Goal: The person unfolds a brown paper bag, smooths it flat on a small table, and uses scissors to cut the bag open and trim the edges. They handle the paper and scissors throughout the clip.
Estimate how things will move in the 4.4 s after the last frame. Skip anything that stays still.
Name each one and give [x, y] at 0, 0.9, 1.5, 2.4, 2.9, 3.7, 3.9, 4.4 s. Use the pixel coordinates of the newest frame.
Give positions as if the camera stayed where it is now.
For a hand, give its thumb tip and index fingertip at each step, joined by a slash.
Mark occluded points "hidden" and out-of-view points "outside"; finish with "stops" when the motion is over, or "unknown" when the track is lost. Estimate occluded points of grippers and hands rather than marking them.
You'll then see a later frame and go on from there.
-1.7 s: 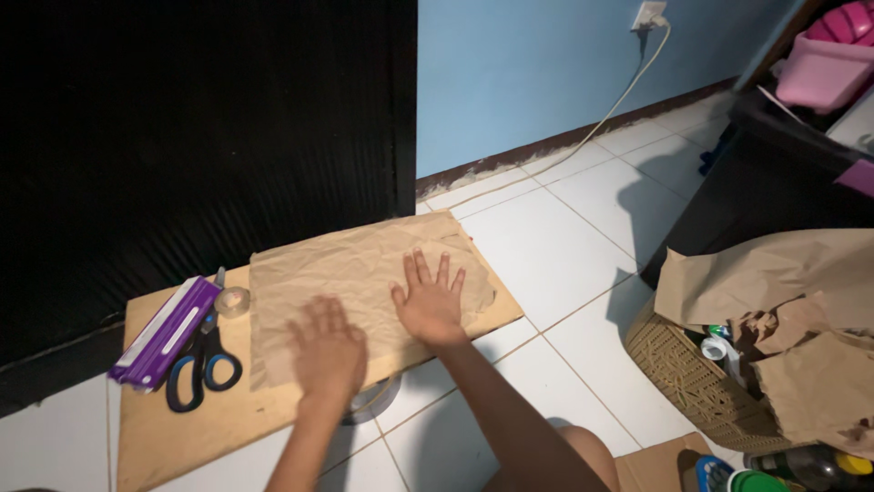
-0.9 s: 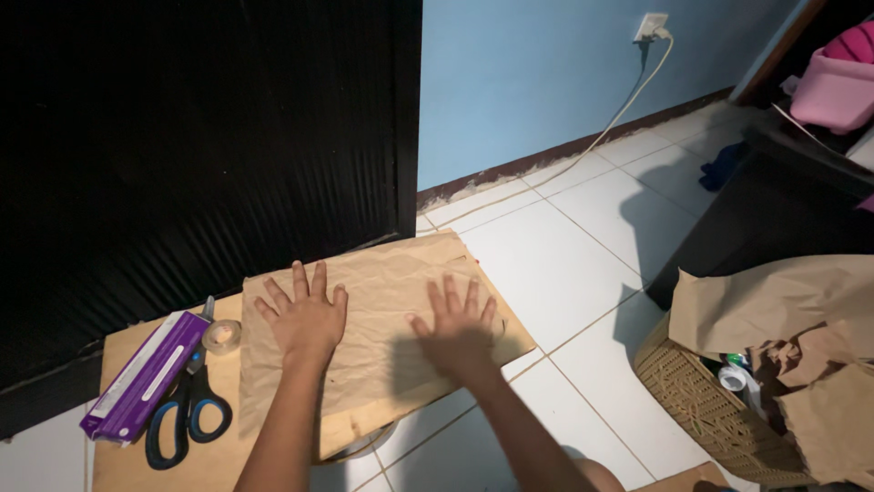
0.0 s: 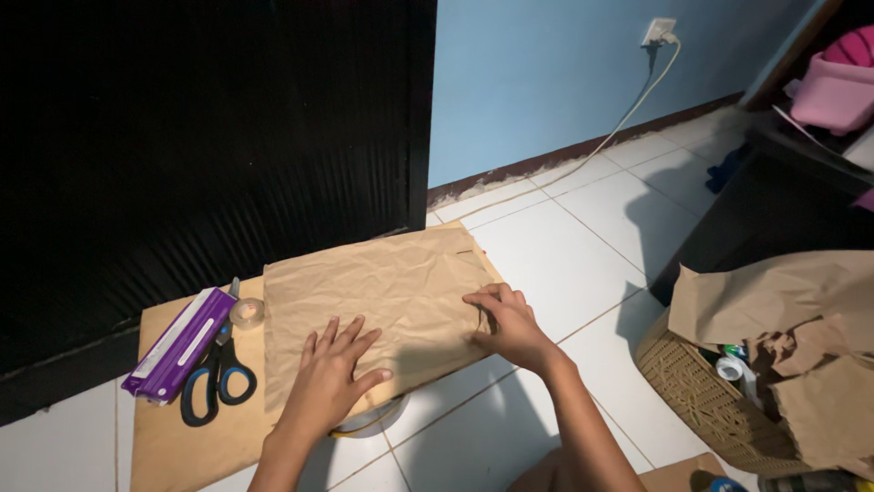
brown paper sheet: [376, 307] [392, 303] [416, 284] [400, 299] [408, 302] [406, 303] [404, 313] [422, 306]
black and blue scissors: [220, 355] [220, 355] [220, 355] [220, 355] [220, 355] [217, 345] [223, 351] [238, 387]
left hand: [387, 372]/[376, 328] [363, 297]/[365, 263] [344, 265]/[346, 239] [300, 355]/[302, 352] [384, 380]/[385, 387] [237, 371]/[207, 379] [254, 377]/[226, 379] [246, 403]/[248, 431]
right hand: [472, 341]/[466, 302] [476, 315]/[509, 279] [535, 237]/[551, 224] [508, 260]/[507, 259] [407, 294]/[425, 269] [366, 321]/[368, 294] [359, 347]/[363, 307] [395, 338]/[388, 306]

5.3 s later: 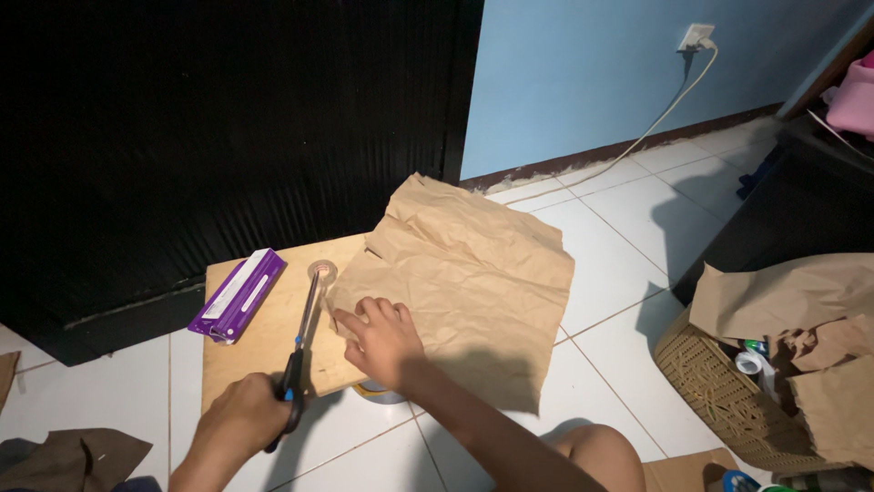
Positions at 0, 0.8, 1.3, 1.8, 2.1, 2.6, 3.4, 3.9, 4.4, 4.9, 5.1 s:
black and blue scissors: [296, 355] [336, 356] [331, 348] [320, 356] [326, 342] [328, 341] [342, 347] [345, 344] [344, 343] [347, 334] [346, 331]
left hand: [300, 403]/[283, 414] [331, 403]/[323, 420] [324, 391]/[317, 410] [306, 411]/[300, 419] [319, 389]/[313, 402] [323, 384]/[319, 397] [343, 391]/[341, 404] [357, 385]/[351, 400] [351, 378]/[345, 394] [350, 376]/[343, 391] [355, 372]/[340, 387]
right hand: [352, 346]/[337, 314] [379, 309]/[369, 291] [373, 324]/[367, 304] [372, 330]/[361, 316] [366, 338]/[356, 326] [368, 350]/[355, 338] [395, 341]/[374, 306] [394, 353]/[367, 317] [398, 362]/[367, 331] [406, 364]/[366, 341] [398, 367]/[364, 343]

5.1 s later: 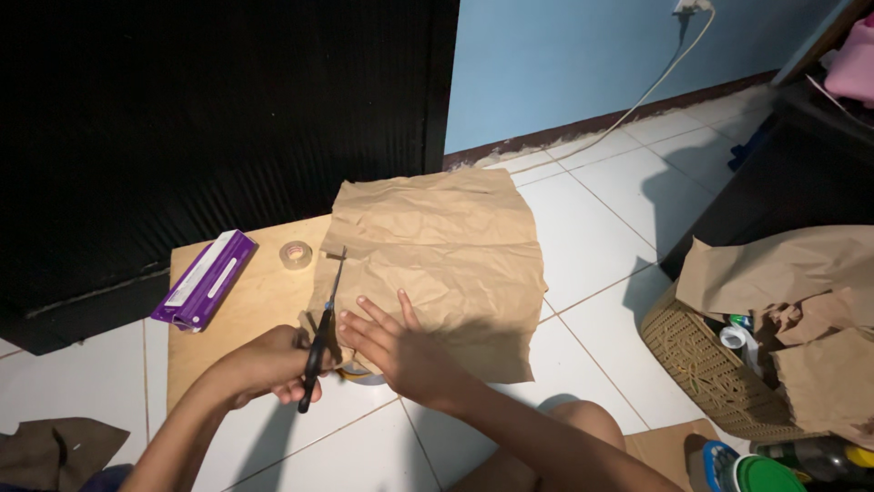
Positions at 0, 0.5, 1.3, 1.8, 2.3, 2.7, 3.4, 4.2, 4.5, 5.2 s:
brown paper sheet: [430, 271] [427, 269] [429, 279] [427, 284] [429, 288] [430, 294] [431, 298] [428, 308] stops
black and blue scissors: [325, 318] [327, 311] [327, 311] [324, 304] [331, 307] [328, 299] stops
left hand: [335, 361]/[320, 376] [336, 350]/[328, 366] [336, 350]/[332, 364] [341, 341]/[334, 362] [345, 349]/[336, 364] [338, 331]/[331, 353] [339, 336]/[334, 352] [343, 339]/[340, 358] [336, 340]/[337, 357] [334, 336]/[333, 351]
right hand: [380, 354]/[344, 330] [372, 362]/[342, 343] [384, 376]/[344, 360] [388, 340]/[379, 313] [366, 287]/[388, 240] [361, 293]/[384, 245] [359, 304]/[378, 255] [366, 290]/[382, 240] [365, 297]/[383, 244] [364, 312]/[381, 257]

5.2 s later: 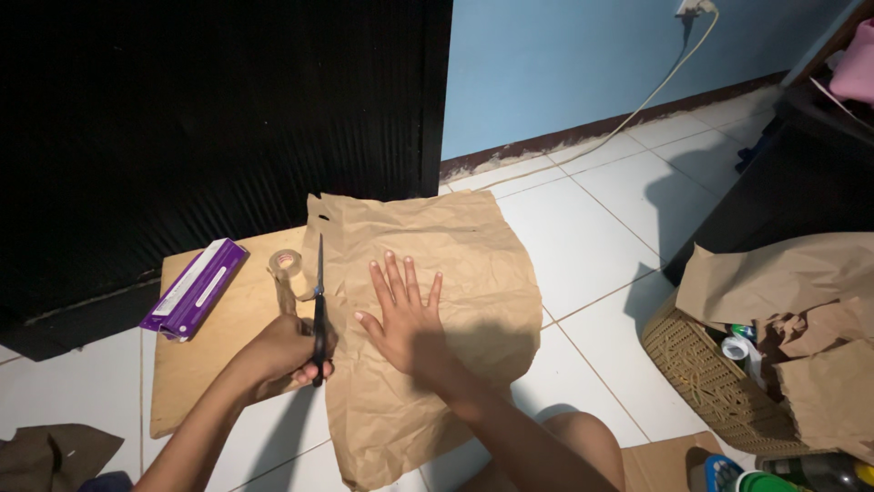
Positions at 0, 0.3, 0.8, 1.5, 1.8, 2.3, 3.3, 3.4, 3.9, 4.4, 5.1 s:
brown paper sheet: [423, 317] [426, 318] [426, 318] [429, 321] [430, 327] [429, 330] [422, 320] [424, 312] [414, 299] [417, 279] [412, 293]
black and blue scissors: [320, 302] [322, 287] [319, 284] [323, 297] [323, 290] [311, 317] [319, 280] [321, 276] [321, 264] [316, 276] [312, 257]
left hand: [329, 341]/[328, 356] [331, 320]/[327, 338] [330, 316]/[326, 328] [336, 326]/[325, 345] [336, 310]/[331, 329] [324, 348]/[309, 373] [330, 323]/[312, 353] [326, 324]/[312, 334] [331, 315]/[316, 320] [319, 331]/[300, 324] [326, 313]/[313, 326]
right hand: [359, 317]/[376, 262] [358, 319]/[376, 264] [358, 325]/[375, 270] [357, 283]/[382, 243] [358, 295]/[384, 253] [362, 291]/[393, 253] [369, 239]/[386, 190] [373, 216]/[382, 162] [373, 171]/[373, 175] [375, 156]/[374, 157] [354, 174]/[355, 175]

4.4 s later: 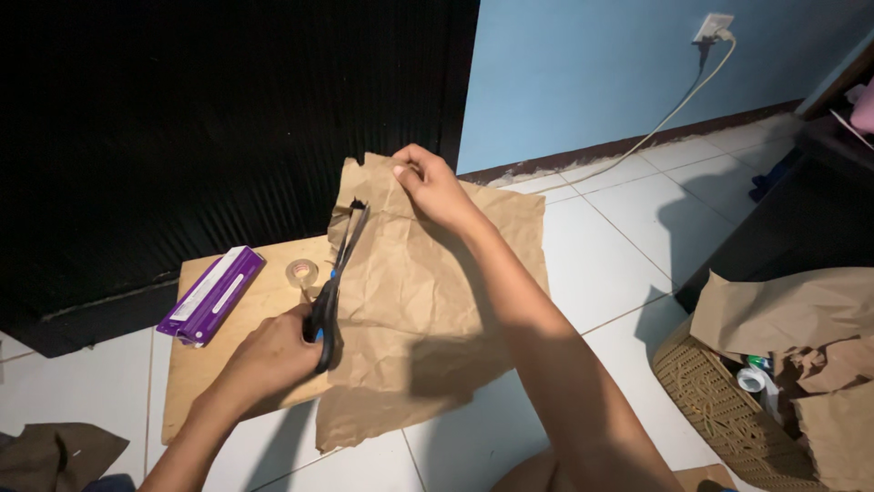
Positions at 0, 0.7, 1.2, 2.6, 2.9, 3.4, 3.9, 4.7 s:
brown paper sheet: [430, 294] [426, 307] [442, 318] [447, 312] stops
black and blue scissors: [330, 287] [328, 268] [305, 301] [317, 318] stops
roll of clear tape: [302, 272] [302, 272] [302, 272] [302, 272] [302, 272] [302, 272] [269, 304] [251, 260]
thin brown paper strip: hidden [315, 255] [315, 255] [291, 290] [281, 297] [284, 300] [299, 296] [274, 288]
left hand: [330, 342]/[311, 333] [338, 324]/[325, 336] [316, 344]/[310, 367] [278, 332]/[292, 328] [237, 318]/[255, 300] [266, 302]/[279, 263] [278, 326]/[270, 314] [262, 274]/[254, 280]
right hand: [393, 170]/[391, 171] [372, 187]/[373, 188] [396, 190]/[394, 189] [328, 294]/[298, 267] [328, 293]/[313, 286] [325, 299]/[320, 293] [335, 273]/[330, 268] [281, 321]/[279, 319]

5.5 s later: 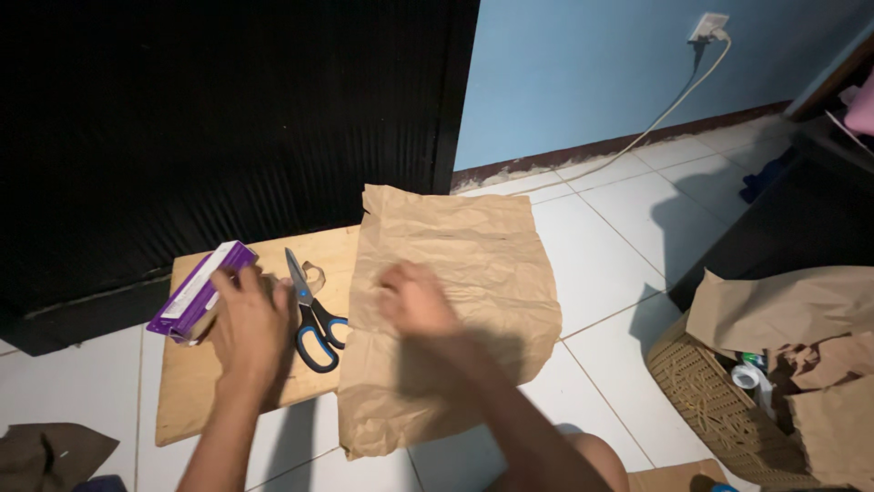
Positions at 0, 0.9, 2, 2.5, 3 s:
brown paper sheet: [448, 312] [425, 308] [419, 320] stops
purple and white package: [202, 290] [202, 290] [215, 285] [217, 283] [202, 270]
thin brown paper strip: [273, 290] [252, 317] stops
left hand: [284, 282]/[258, 275] [398, 262]/[384, 234] [216, 282]/[190, 258] [246, 302]/[208, 294] [218, 265]/[183, 273]
right hand: [384, 300]/[381, 283] [424, 282]/[430, 250] stops

